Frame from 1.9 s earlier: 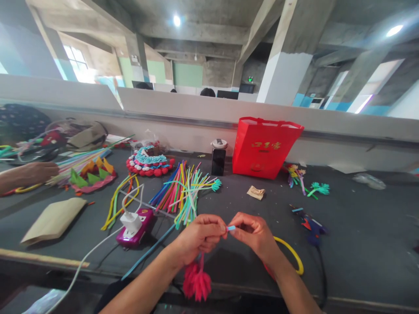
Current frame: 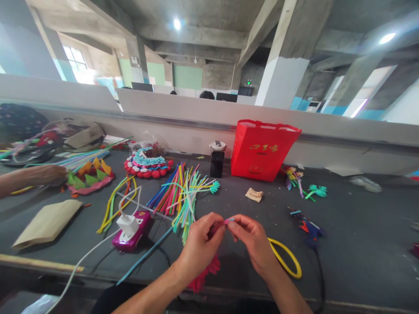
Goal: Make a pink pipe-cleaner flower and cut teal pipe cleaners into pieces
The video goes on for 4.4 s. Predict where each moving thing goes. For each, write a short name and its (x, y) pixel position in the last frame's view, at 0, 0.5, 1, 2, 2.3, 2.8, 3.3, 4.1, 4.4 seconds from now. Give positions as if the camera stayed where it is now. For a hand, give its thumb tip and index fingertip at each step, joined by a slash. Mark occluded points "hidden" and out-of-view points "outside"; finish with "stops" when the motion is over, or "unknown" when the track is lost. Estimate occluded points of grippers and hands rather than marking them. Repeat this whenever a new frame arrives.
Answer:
pink pipe-cleaner flower: (208, 268) (195, 287) (205, 272) (198, 285) (195, 276) (210, 292) (227, 227) (204, 290) (202, 272)
left hand: (225, 224)/(224, 232) (230, 240)/(225, 244) (236, 234)/(228, 235) (233, 234)/(230, 242) (229, 236)/(223, 240) (225, 239)/(229, 237) (228, 229)/(227, 243) (230, 237)/(228, 250) (232, 231)/(227, 237)
right hand: (228, 222)/(226, 227) (229, 237)/(230, 238) (234, 229)/(234, 233) (234, 230)/(235, 234) (230, 226)/(232, 231) (229, 223)/(230, 233) (230, 227)/(232, 236) (235, 235)/(235, 242) (233, 228)/(231, 233)

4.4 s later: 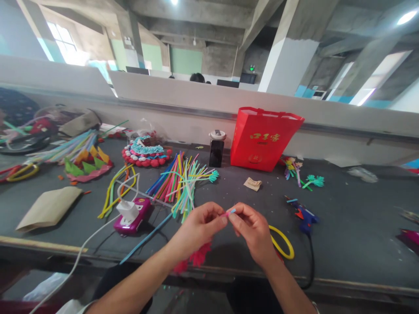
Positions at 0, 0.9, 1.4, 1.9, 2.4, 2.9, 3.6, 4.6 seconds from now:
pink pipe-cleaner flower: (199, 254) (189, 247) (189, 239) (195, 242) (199, 242) (205, 242) (204, 241) (203, 253)
scissors with red and yellow handles: (272, 235) (257, 229) (254, 227) (243, 219) (220, 227) stops
left hand: (229, 217)/(224, 222) (213, 202)/(215, 202) (208, 198)/(209, 196) (202, 196)/(204, 196) (208, 201)/(204, 202) (213, 205)/(208, 208) (211, 202)/(208, 208) (212, 204)/(207, 211)
right hand: (230, 214)/(228, 219) (267, 231)/(265, 225) (263, 242)/(259, 225) (230, 237)/(230, 214) (215, 236)/(219, 210) (218, 235)/(220, 213) (216, 235)/(214, 219) (221, 235)/(214, 231)

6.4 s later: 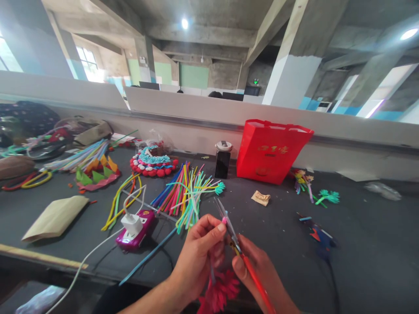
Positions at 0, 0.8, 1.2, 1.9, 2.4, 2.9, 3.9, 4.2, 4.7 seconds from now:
pink pipe-cleaner flower: (215, 279) (213, 282) (209, 283) (207, 287) (207, 286) (222, 264) (234, 231) (237, 218) (244, 215)
scissors with red and yellow handles: (240, 250) (240, 250) (248, 248) (250, 259) (257, 251) (265, 245) (282, 258) stops
left hand: (224, 225)/(220, 233) (225, 224)/(220, 233) (228, 227)/(227, 234) (235, 234)/(234, 245) (233, 233)/(235, 235) (222, 218)/(218, 216) (225, 231)/(227, 230) (224, 229)/(226, 237) (242, 247)/(239, 248)
right hand: (234, 259)/(223, 250) (234, 257)/(226, 248) (240, 257)/(232, 237) (237, 270)/(232, 245) (247, 255)/(247, 240) (262, 239)/(258, 224) (244, 233)/(237, 235) (245, 225)/(242, 214) (239, 223)/(238, 222)

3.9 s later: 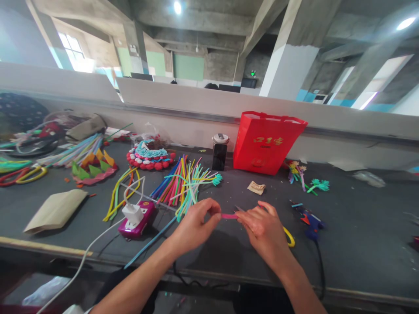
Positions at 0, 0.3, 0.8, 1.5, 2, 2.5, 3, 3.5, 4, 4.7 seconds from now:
pink pipe-cleaner flower: (230, 216) (233, 204) (239, 201) (208, 202) (226, 212) (222, 211) (229, 211) (228, 213) (230, 216) (227, 212)
left hand: (221, 216)/(223, 216) (221, 215)/(223, 222) (237, 229)/(235, 231) (224, 210)/(225, 215) (235, 223)/(233, 233) (226, 210)/(228, 223) (231, 216)/(229, 229) (231, 216)/(226, 222) (229, 216)/(222, 225) (229, 216)/(224, 219)
right hand: (239, 218)/(233, 220) (240, 210)/(238, 200) (235, 209)/(234, 209) (228, 217)/(227, 202) (232, 215)/(230, 208) (237, 211)/(232, 212) (232, 213)/(231, 212) (229, 214)/(228, 216) (232, 213)/(232, 223) (230, 217)/(231, 215)

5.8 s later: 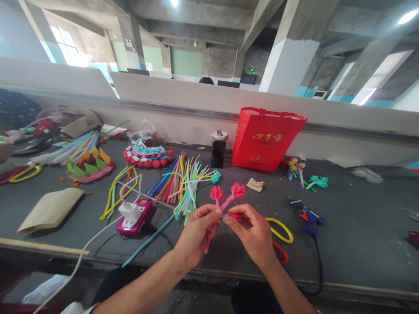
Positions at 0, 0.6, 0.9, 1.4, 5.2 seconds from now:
pink pipe-cleaner flower: (223, 209) (231, 218) (232, 218) (218, 204) (214, 192)
left hand: (223, 209)/(220, 213) (232, 222)/(228, 221) (232, 222)/(234, 226) (223, 209)/(226, 212) (218, 198)/(221, 201)
right hand: (225, 217)/(229, 215) (238, 207)/(236, 210) (239, 206)/(237, 211) (245, 203)/(241, 197) (194, 260)/(193, 238)

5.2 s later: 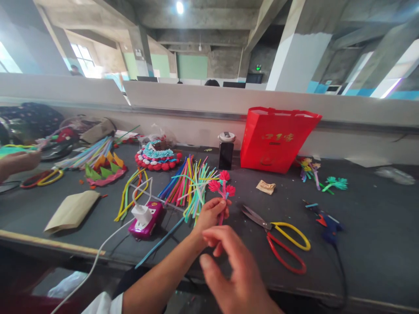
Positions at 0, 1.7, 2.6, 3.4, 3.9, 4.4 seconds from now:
pink pipe-cleaner flower: (223, 194) (238, 194) (225, 198) (219, 203) (234, 213) (228, 208)
left hand: (228, 201)/(230, 204) (240, 203)/(241, 205) (228, 204)/(228, 205) (226, 204)/(225, 213) (236, 215)/(239, 219) (232, 214)/(229, 211)
right hand: (206, 265)/(204, 242) (173, 270)/(184, 267) (225, 218)/(224, 224) (234, 211)/(234, 203) (241, 208)/(241, 201) (237, 209)/(240, 200)

